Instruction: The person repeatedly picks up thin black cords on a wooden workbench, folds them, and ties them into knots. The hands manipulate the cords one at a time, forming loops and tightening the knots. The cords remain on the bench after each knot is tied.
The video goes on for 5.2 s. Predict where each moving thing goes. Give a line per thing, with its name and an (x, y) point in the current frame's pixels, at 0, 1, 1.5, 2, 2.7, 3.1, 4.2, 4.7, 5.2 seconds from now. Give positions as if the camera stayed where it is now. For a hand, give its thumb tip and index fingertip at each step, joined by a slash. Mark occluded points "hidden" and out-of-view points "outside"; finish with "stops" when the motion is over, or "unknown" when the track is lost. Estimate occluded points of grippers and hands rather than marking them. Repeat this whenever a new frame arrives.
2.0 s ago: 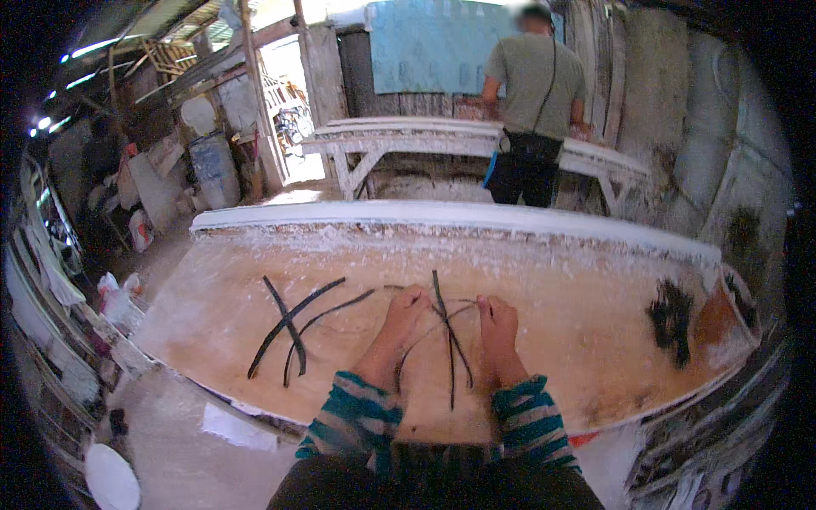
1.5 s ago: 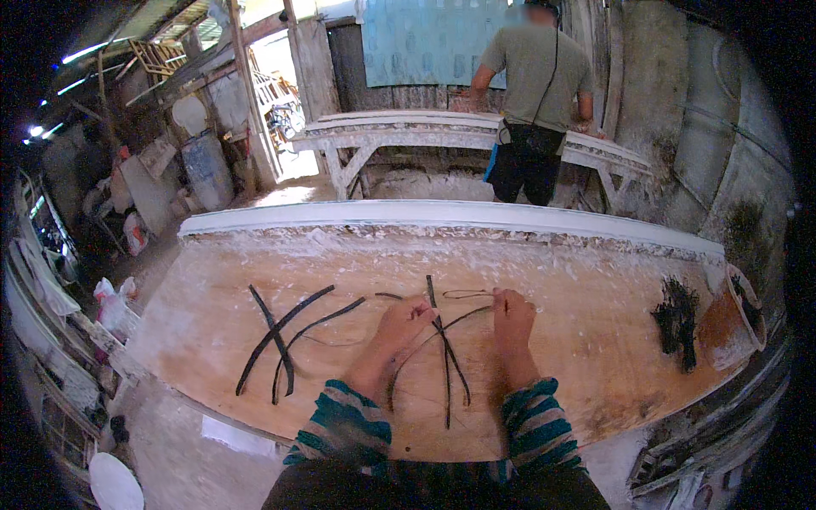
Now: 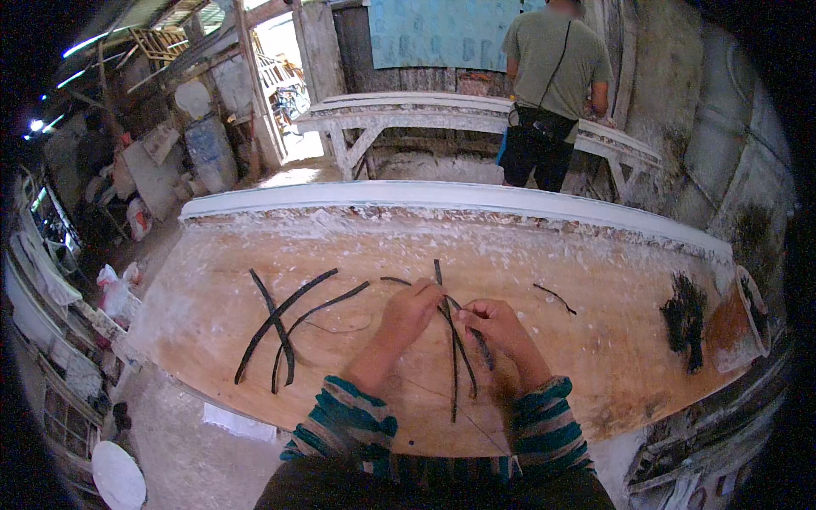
flat black cord: (474, 331) (505, 260) (477, 234) (463, 239) (475, 255) (469, 258) (436, 261) (424, 258) (412, 271)
left hand: (437, 301)/(440, 294) (423, 288)/(426, 279) (432, 288)/(435, 289) (449, 299)/(453, 296) (454, 302)/(454, 300) (460, 312)/(459, 306) (453, 305)/(454, 310) (442, 294)/(447, 299) (447, 302)/(449, 300)
right hand: (461, 313)/(459, 321) (542, 271)/(527, 254) (493, 290)/(489, 289) (462, 302)/(459, 298) (465, 301)/(464, 299) (469, 298)/(469, 296) (462, 299)/(463, 298) (460, 314)/(452, 303) (461, 303)/(461, 306)

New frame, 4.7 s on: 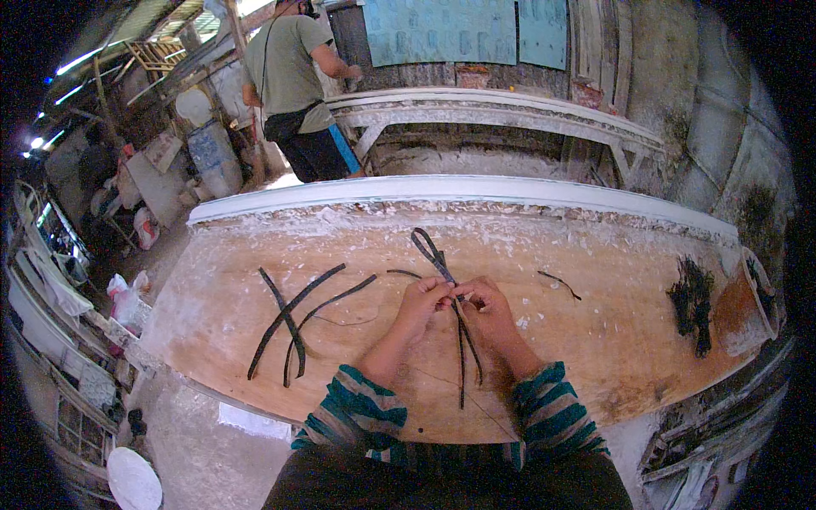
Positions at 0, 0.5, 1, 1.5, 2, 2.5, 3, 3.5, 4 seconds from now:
flat black cord: (428, 249) (418, 262) (416, 261) (422, 253) (440, 256) (448, 261) (467, 251) (475, 265) (488, 274)
left hand: (448, 284)/(454, 288) (453, 291)/(456, 290) (452, 289)/(457, 286) (454, 285)/(455, 285) (455, 288)/(457, 286) (459, 299)/(462, 291) (452, 288)/(452, 287) stops

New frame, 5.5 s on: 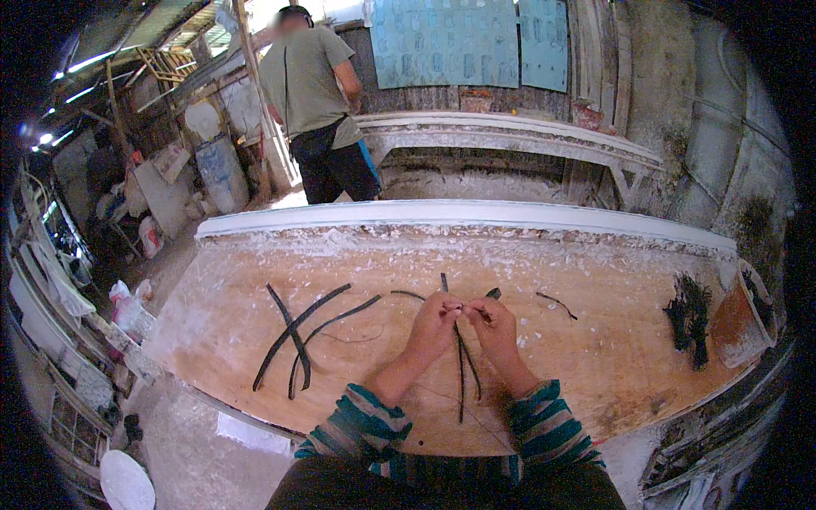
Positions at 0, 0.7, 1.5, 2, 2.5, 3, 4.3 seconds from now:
flat black cord: (491, 296) (497, 295) (463, 316) (465, 306) (463, 305) (463, 311) (461, 326)
left hand: (456, 310)/(454, 301) (461, 314)/(462, 303) (460, 312)/(459, 310) (461, 311)/(460, 305) (458, 309)/(457, 304) (461, 315)/(464, 309) (462, 317)/(461, 317)

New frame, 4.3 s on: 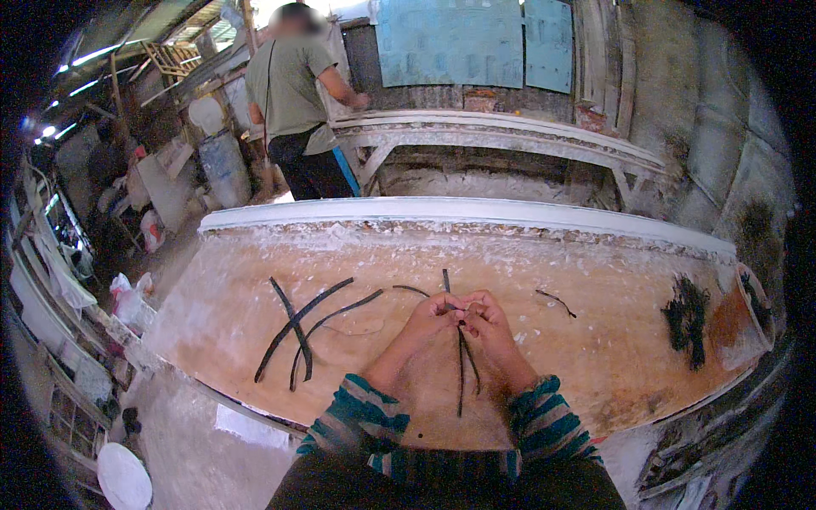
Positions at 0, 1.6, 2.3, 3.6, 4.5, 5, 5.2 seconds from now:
flat black cord: (462, 320) (491, 294) (490, 301) (482, 307) (434, 306) (450, 298) (462, 293)
left hand: (463, 312)/(462, 311) (463, 328)/(465, 311) (455, 305)/(461, 306) (471, 325)/(471, 322) (421, 290)/(419, 286) (436, 295)/(433, 293) (449, 299)/(446, 296)
right hand: (465, 310)/(467, 298) (485, 302)/(488, 307) (484, 303)/(491, 304) (493, 301)/(500, 288) (454, 327)/(450, 325) (463, 325)/(464, 323) (472, 312)/(479, 312)

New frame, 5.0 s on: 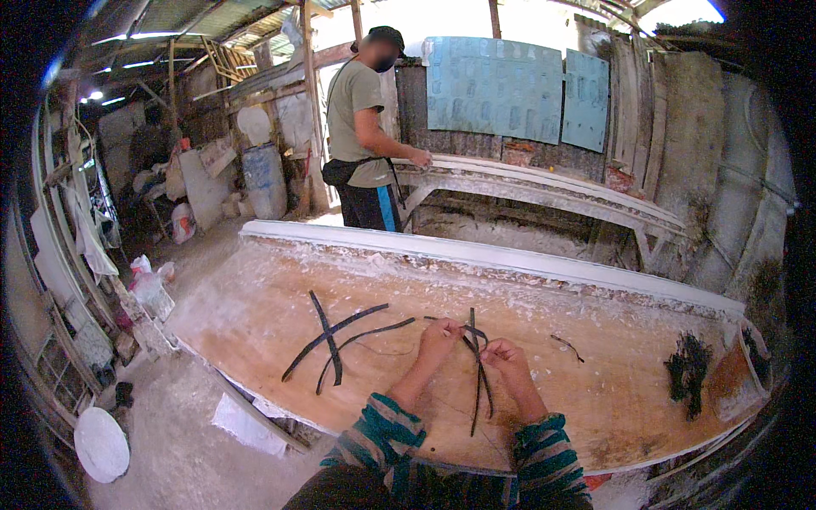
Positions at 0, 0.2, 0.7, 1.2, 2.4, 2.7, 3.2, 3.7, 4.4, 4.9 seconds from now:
flat black cord: (474, 333) (485, 330) (514, 349) (461, 337) (461, 341) (466, 344) (490, 335) (493, 338) (470, 342) (512, 355)
left hand: (461, 330)/(458, 327) (472, 335)/(470, 331) (501, 367)/(495, 363) (451, 326)/(450, 324) (454, 326)/(451, 324) (462, 332)/(458, 331) (483, 352)/(475, 349) (478, 343)/(472, 345) (463, 335)/(461, 335) (507, 374)/(499, 373)
right hand: (483, 357)/(484, 355) (492, 347)/(498, 348) (523, 330)/(524, 333) (478, 357)/(475, 353) (473, 364)/(473, 357) (478, 367)/(477, 363) (495, 348)/(502, 347) (510, 339)/(511, 334) (476, 363)/(477, 360) (518, 337)/(522, 333)

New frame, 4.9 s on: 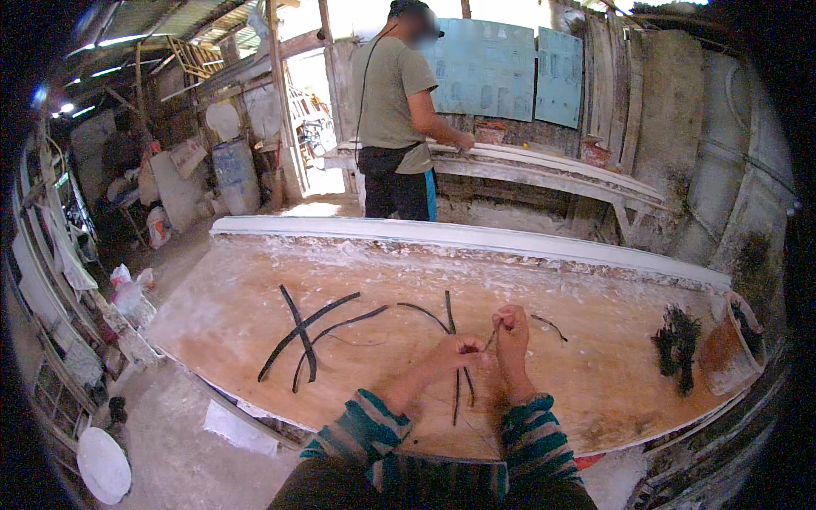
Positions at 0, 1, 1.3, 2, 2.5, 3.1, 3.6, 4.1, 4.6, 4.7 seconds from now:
flat black cord: (492, 338) (449, 328) (485, 338) (436, 329) (446, 331) (490, 340) (494, 337) (446, 419) (365, 500) (376, 491)
left hand: (488, 359)/(480, 358) (450, 329)/(450, 327) (479, 362)/(476, 363) (431, 312)/(425, 314) (437, 319)/(438, 316) (485, 361)/(484, 359) (492, 358)/(486, 361) (421, 392)/(419, 385) (343, 477)/(338, 475) (350, 479)/(347, 473)
right hand: (498, 318)/(502, 314) (461, 343)/(464, 341) (491, 317)/(494, 320) (444, 356)/(442, 349) (451, 352)/(453, 347) (496, 321)/(502, 324) (501, 317)/(501, 312) (466, 443)/(463, 441) outside outside

